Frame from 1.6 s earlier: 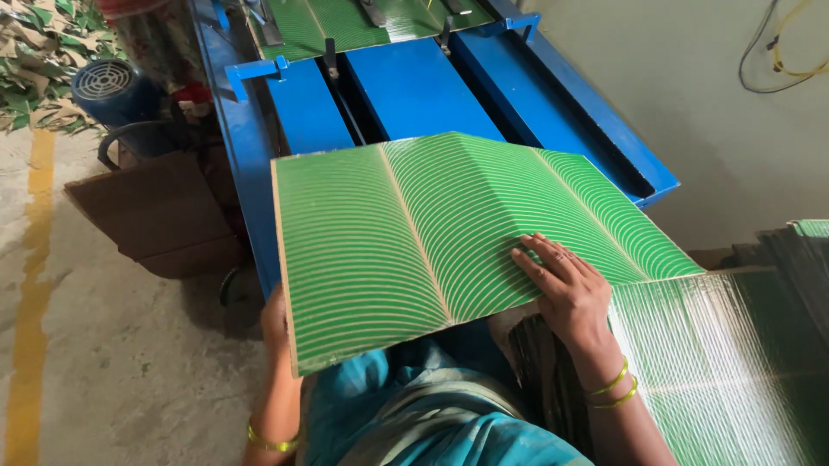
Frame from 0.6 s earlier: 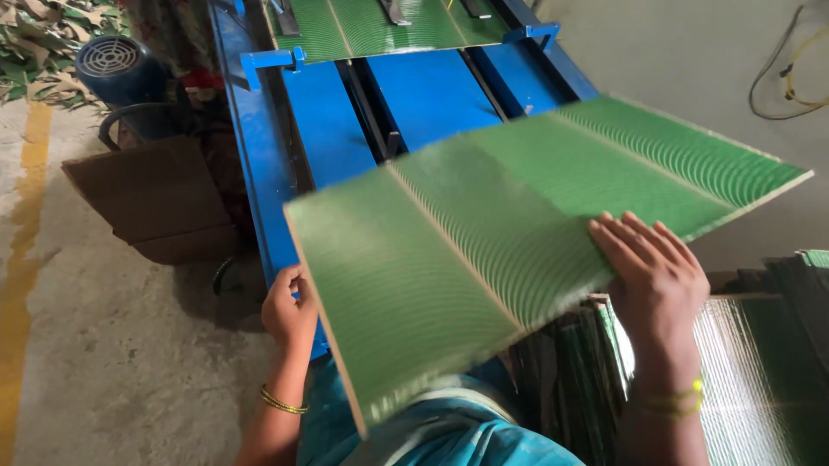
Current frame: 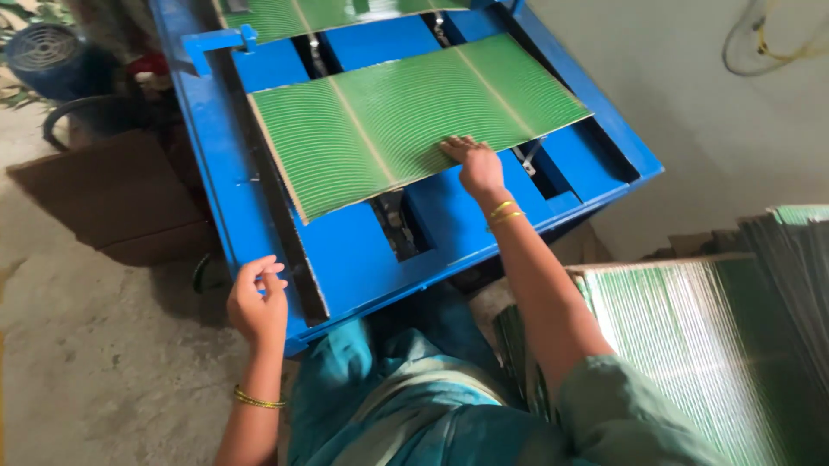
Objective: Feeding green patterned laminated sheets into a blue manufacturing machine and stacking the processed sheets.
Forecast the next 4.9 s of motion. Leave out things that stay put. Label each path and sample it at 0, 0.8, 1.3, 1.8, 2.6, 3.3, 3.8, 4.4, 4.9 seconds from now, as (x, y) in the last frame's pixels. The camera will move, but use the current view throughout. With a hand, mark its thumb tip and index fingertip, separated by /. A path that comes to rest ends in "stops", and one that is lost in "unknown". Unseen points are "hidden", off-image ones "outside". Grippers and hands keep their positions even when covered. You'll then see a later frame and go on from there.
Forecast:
green leaf-patterned laminated sheet: (417, 123) outside stops
green leaf-patterned laminated sheet: (693, 356) (693, 356) (787, 404) (617, 327) (439, 335) (446, 270) (459, 262) hidden (185, 316)
left hand: (270, 268)/(274, 258) (284, 269)/(288, 260) (518, 305)/(528, 288) (401, 277)/(401, 257) (250, 326)/(244, 273) (281, 285)/(278, 273) (278, 279)/(282, 270) (277, 285)/(280, 275) (269, 286)/(271, 276)
right hand: (469, 164)/(443, 142) (652, 264)/(678, 234) (655, 297)/(663, 284) (481, 324)/(488, 256) (535, 286)/(495, 247) (502, 309)/(474, 282) (534, 288)/(504, 261) (548, 280)/(516, 249) (520, 186)/(490, 170)

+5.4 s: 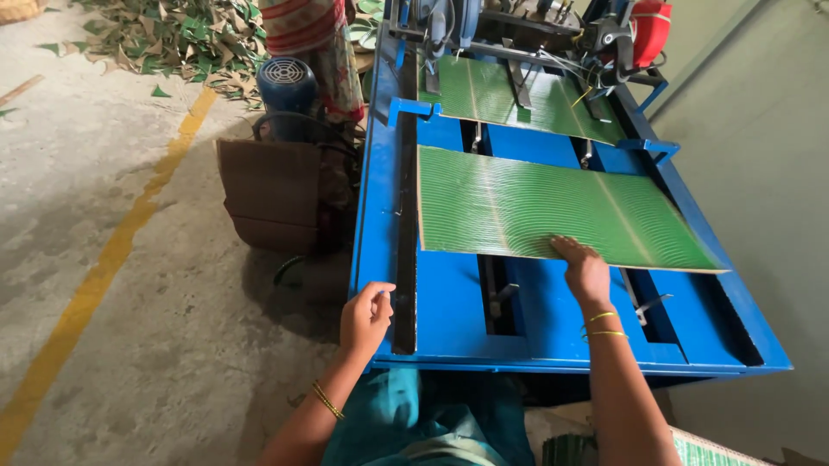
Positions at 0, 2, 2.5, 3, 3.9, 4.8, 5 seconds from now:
green leaf-patterned laminated sheet: (554, 211) (469, 113) stops
green leaf-patterned laminated sheet: (712, 453) hidden hidden hidden (526, 379) (551, 201) (545, 207)
left hand: (389, 293)/(393, 288) (380, 308)/(382, 303) (379, 302)/(380, 301) (380, 309)/(381, 304) (323, 426)/(342, 361) (433, 257)/(417, 202) (437, 249)/(431, 215)

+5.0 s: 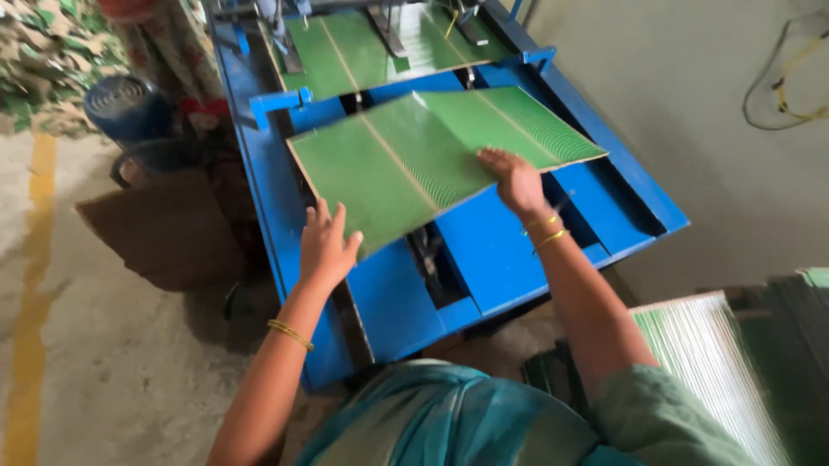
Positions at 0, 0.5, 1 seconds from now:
green leaf-patterned laminated sheet: (440, 155) (460, 177) (428, 206)
left hand: (358, 235)/(339, 204) (366, 246)/(365, 237) (337, 323)/(356, 302)
right hand: (507, 177)/(479, 154) (492, 219)/(470, 200) (581, 333)/(627, 316)

